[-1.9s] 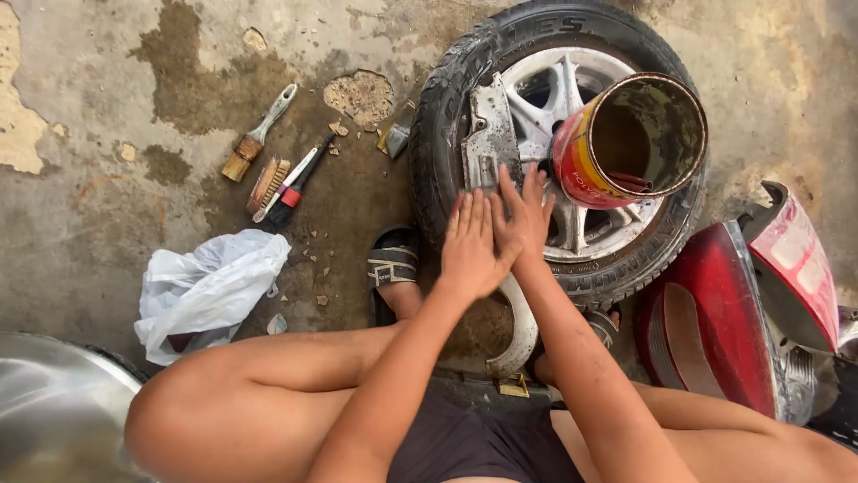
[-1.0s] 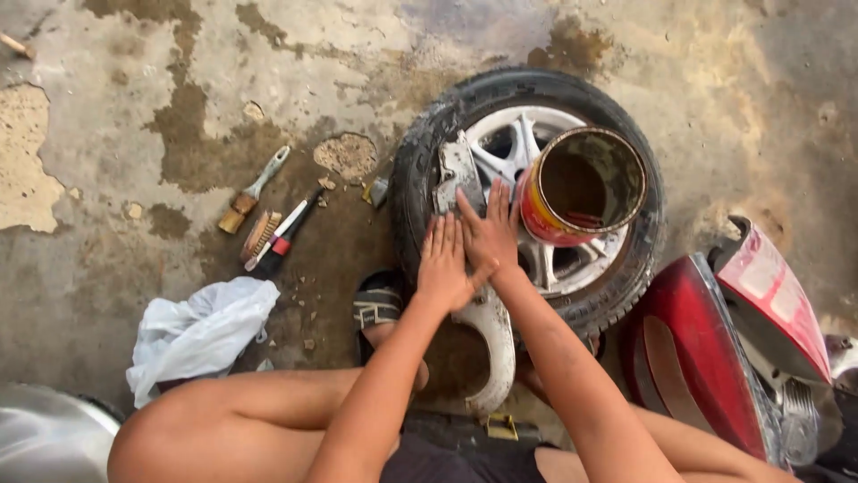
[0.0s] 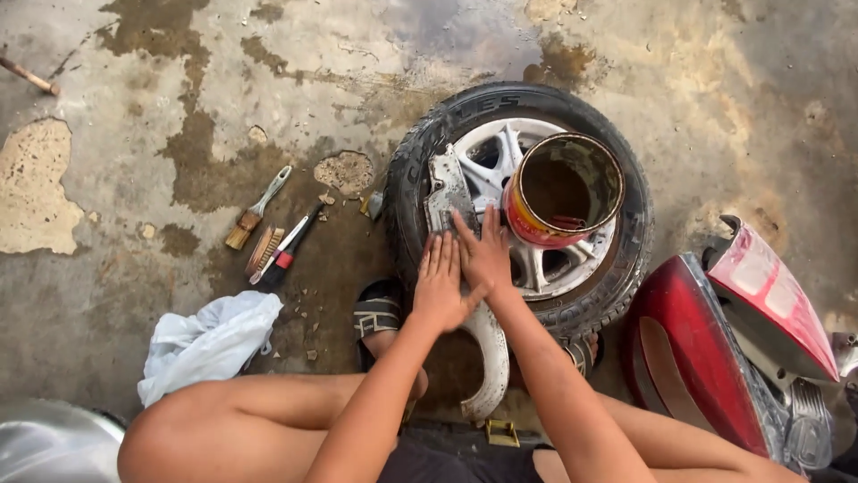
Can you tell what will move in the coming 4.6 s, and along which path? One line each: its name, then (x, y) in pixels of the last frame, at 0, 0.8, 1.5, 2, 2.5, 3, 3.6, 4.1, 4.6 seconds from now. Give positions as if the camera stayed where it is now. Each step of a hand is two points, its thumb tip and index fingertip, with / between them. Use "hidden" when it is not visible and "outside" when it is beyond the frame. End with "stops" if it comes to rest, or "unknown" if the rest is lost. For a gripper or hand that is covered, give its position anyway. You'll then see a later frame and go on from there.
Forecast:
gray and red sanding pad: hidden hidden (436, 244) (433, 230) (429, 219) (429, 224) (431, 232) (439, 261) (445, 247)
left hand: (496, 287)/(458, 242) (490, 267)/(454, 231) (495, 289)/(457, 245) (486, 267)/(449, 226) (481, 258)/(446, 218) (481, 267)/(445, 227) (487, 269)/(448, 231) (479, 289)/(455, 256) (494, 279)/(461, 235)
right hand: (456, 240)/(454, 212) (455, 227)/(449, 200) (457, 243)/(453, 216) (449, 224)/(445, 197) (448, 215)/(444, 189) (447, 224)/(445, 197) (449, 229)/(446, 204) (475, 271)/(469, 243) (488, 267)/(495, 267)

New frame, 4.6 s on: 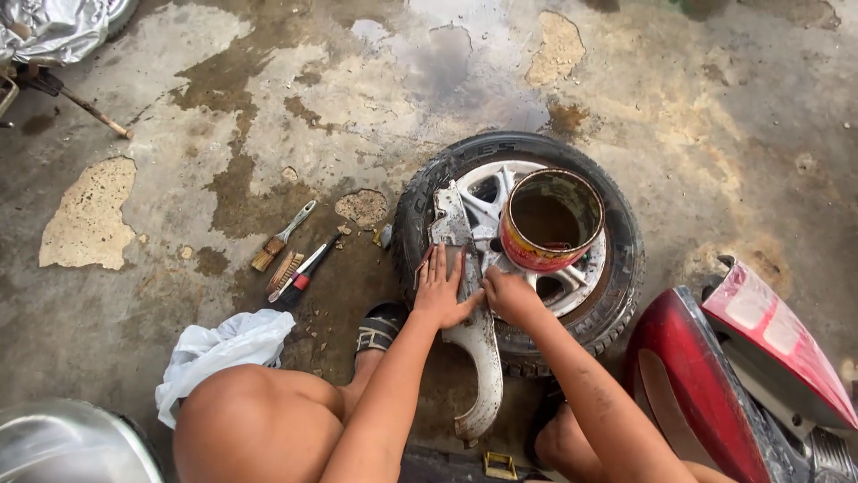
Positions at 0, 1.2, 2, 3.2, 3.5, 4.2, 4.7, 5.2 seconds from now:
gray and red sanding pad: (444, 262) (443, 246) (443, 240) (452, 239) (450, 219) (463, 259) stops
left hand: (487, 291)/(459, 253) (490, 263)/(457, 238) (492, 269)/(455, 234) (499, 270)/(464, 232) (495, 238)/(462, 210) (499, 285)/(478, 251) (497, 309)/(473, 263) (503, 309)/(479, 260)
right hand: (484, 283)/(491, 285) (476, 315)/(487, 291) (476, 308)/(487, 283) (478, 304)/(490, 289) (478, 303)/(490, 282) (505, 285)/(502, 282) (502, 287)/(499, 279) (492, 293)/(495, 278)

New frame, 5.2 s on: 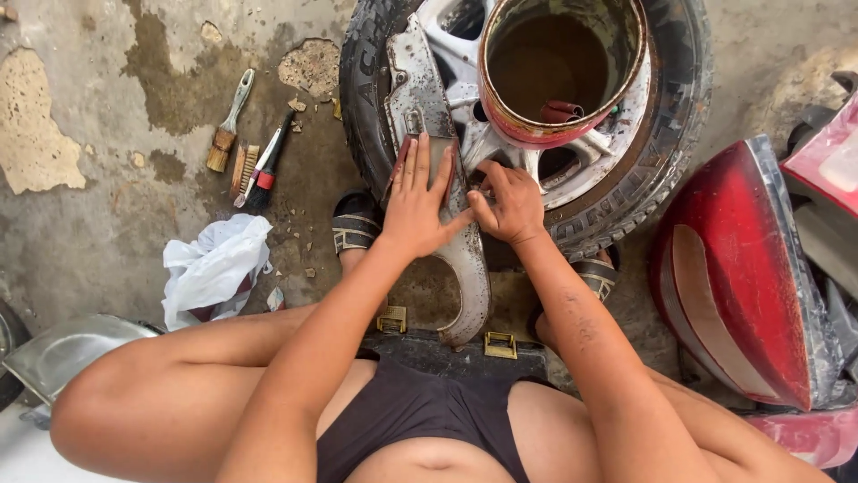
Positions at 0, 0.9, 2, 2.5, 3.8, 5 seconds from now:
left hand: (481, 214)/(450, 146) (480, 208)/(455, 145) (476, 178)/(440, 134) (475, 180)/(440, 134) (482, 192)/(443, 143) (485, 173)/(450, 124)
right hand: (469, 192)/(476, 168) (471, 193)/(482, 166) (484, 172)/(485, 172) (481, 171)/(484, 173) (479, 176)/(479, 176) (482, 178)/(484, 188)

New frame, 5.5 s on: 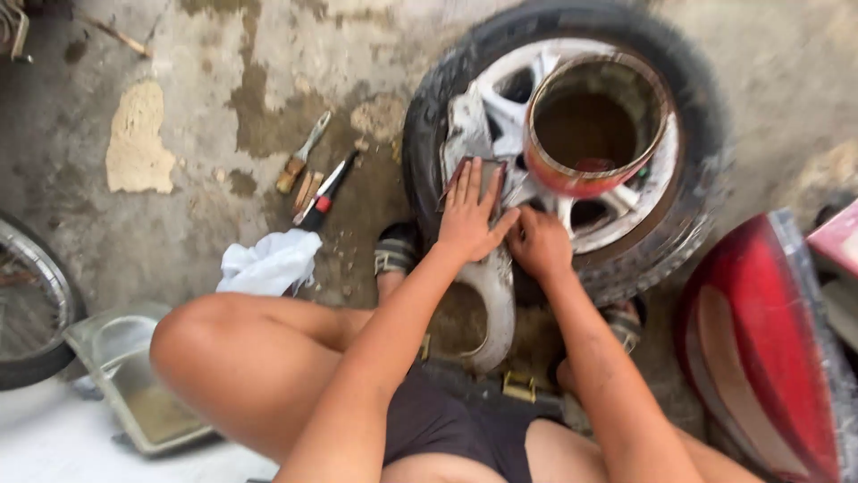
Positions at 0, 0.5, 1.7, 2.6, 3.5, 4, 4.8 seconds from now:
left hand: (516, 212)/(497, 169) (515, 225)/(496, 178) (525, 221)/(494, 173) (532, 238)/(495, 188) (533, 219)/(496, 161) (530, 227)/(494, 173) (528, 225)/(491, 171)

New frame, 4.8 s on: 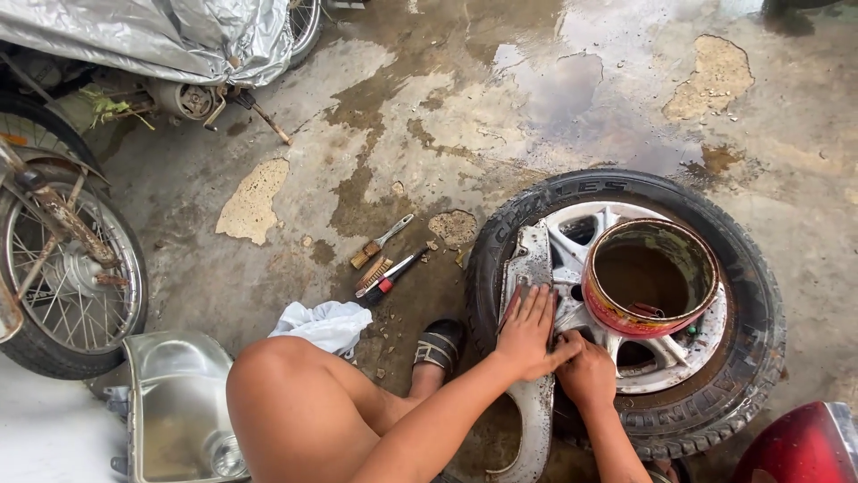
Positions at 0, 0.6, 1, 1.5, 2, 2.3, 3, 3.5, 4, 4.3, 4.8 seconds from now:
gray and red sanding pad: (531, 302) (529, 321) (533, 301) (541, 307) (533, 295) (527, 324) (530, 304) (524, 318) (527, 316) (532, 282) (533, 285)
left hand: (580, 346)/(550, 292) (573, 373)/(549, 317) (578, 352)/(553, 296) (586, 358)/(561, 302) (581, 339)/(549, 287) (571, 380)/(546, 321) (576, 351)/(549, 299) (568, 368)/(545, 314) (572, 369)/(547, 313) (582, 322)/(550, 275) (583, 325)/(552, 277)

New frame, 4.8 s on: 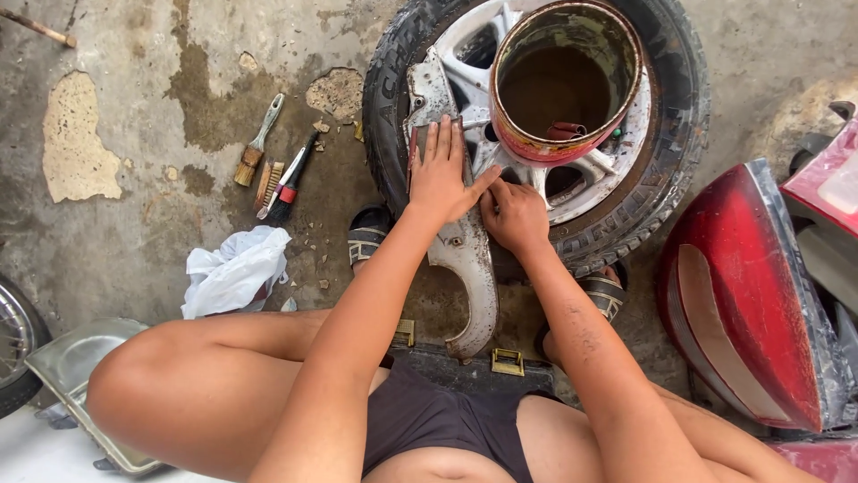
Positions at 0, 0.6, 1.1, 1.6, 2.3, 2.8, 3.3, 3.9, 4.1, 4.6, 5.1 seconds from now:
gray and red sanding pad: (437, 144) (434, 142) (437, 140) (431, 189) (405, 192) (408, 194) (405, 196) (414, 194) (414, 195) (413, 192) (429, 183)
left hand: (501, 172)/(456, 125) (500, 175)/(452, 128) (503, 169)/(455, 123) (481, 208)/(454, 177) (425, 208)/(430, 174) (440, 219)/(435, 187) (434, 217)/(427, 178) (446, 221)/(437, 185) (445, 224)/(436, 186) (445, 224)/(436, 183) (469, 226)/(451, 186)
right hand: (488, 190)/(490, 192) (487, 191)/(493, 196) (488, 193)/(490, 191) (465, 178)/(483, 171) (462, 205)/(456, 170) (470, 192)/(466, 183) (463, 171)/(474, 179) (461, 171)/(482, 176) stops

